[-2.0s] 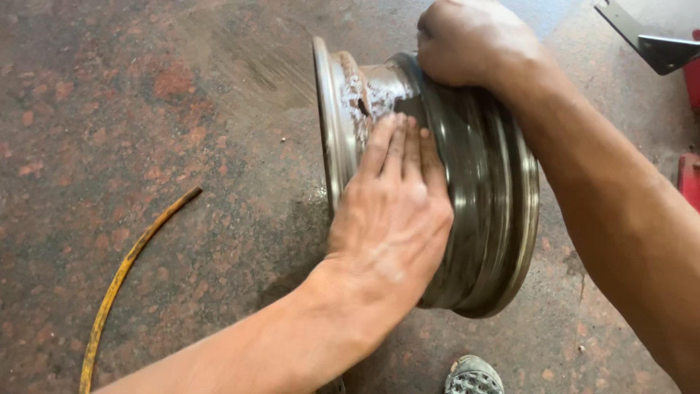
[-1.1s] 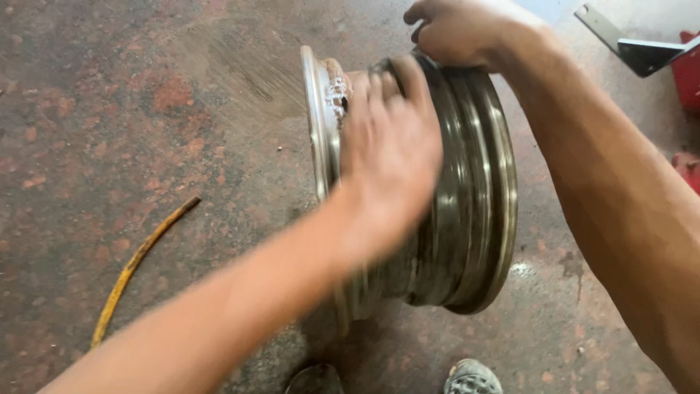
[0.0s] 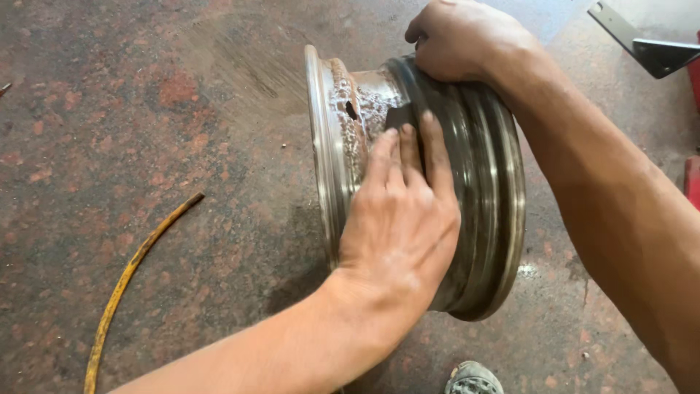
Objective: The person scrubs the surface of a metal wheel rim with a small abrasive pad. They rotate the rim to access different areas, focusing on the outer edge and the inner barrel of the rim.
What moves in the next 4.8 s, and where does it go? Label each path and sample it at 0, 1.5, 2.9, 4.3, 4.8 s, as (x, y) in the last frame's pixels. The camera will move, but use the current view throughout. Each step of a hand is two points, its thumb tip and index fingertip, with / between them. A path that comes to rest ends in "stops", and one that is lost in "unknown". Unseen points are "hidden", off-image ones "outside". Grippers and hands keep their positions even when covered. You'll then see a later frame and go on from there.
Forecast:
small dark abrasive pad: (402, 129) (372, 84) (394, 89) (408, 118) (403, 118)
left hand: (401, 168)/(419, 89) (375, 132)/(368, 109) (397, 131)/(395, 102) (429, 155)/(422, 96) (399, 118)/(395, 103)

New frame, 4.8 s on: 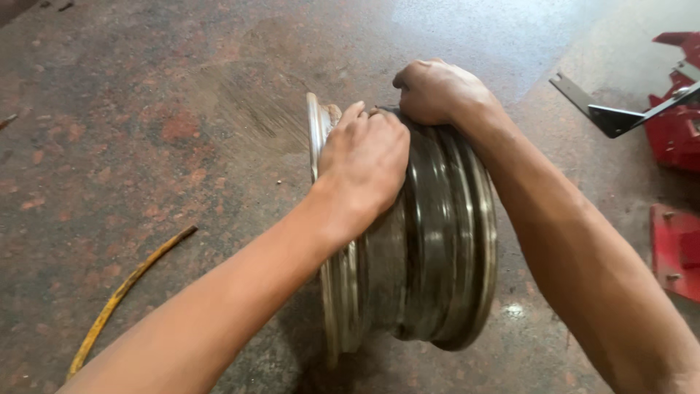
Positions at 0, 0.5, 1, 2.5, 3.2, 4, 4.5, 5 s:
metal wheel rim: (402, 228) (397, 230) (399, 233) (416, 272) (418, 282) (393, 164) (403, 170) (402, 167)
small dark abrasive pad: (387, 165) (384, 164) hidden (380, 206) (382, 282) (396, 181) (401, 183) (398, 191)
left hand: (384, 161)/(382, 147) (393, 188)/(395, 138) (382, 151)/(379, 150) (332, 120)/(327, 102) (330, 140)/(321, 152) (296, 82)/(291, 84) (308, 77)/(309, 86) (308, 61)/(312, 81)
right hand: (410, 98)/(400, 84) (411, 100)/(396, 85) (410, 105)/(395, 87) (381, 257)/(373, 194) (378, 380)/(381, 307) (396, 238)/(389, 187) (400, 200)/(397, 165) (389, 195)/(395, 180)

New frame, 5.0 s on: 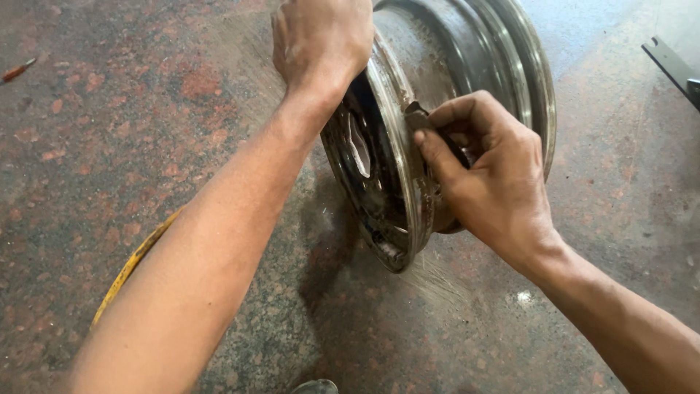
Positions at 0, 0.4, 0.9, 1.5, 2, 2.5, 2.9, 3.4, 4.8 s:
small dark abrasive pad: (435, 131) (408, 84) (421, 124) (418, 130) (391, 60) (422, 137) (420, 119) (413, 92) (432, 146)
left hand: outside/(344, 16) outside/(356, 32) outside outside (327, 5)/(338, 26) (340, 8)/outside (333, 7)/outside (348, 27)/(320, 5) (362, 48)/(320, 1)
right hand: (425, 136)/(433, 120) (413, 88)/(425, 100) (414, 105)/(426, 113) (415, 118)/(429, 136) (401, 68)/(415, 84) (416, 117)/(434, 135) (417, 111)/(439, 129) (415, 97)/(433, 113) (419, 132)/(439, 146)

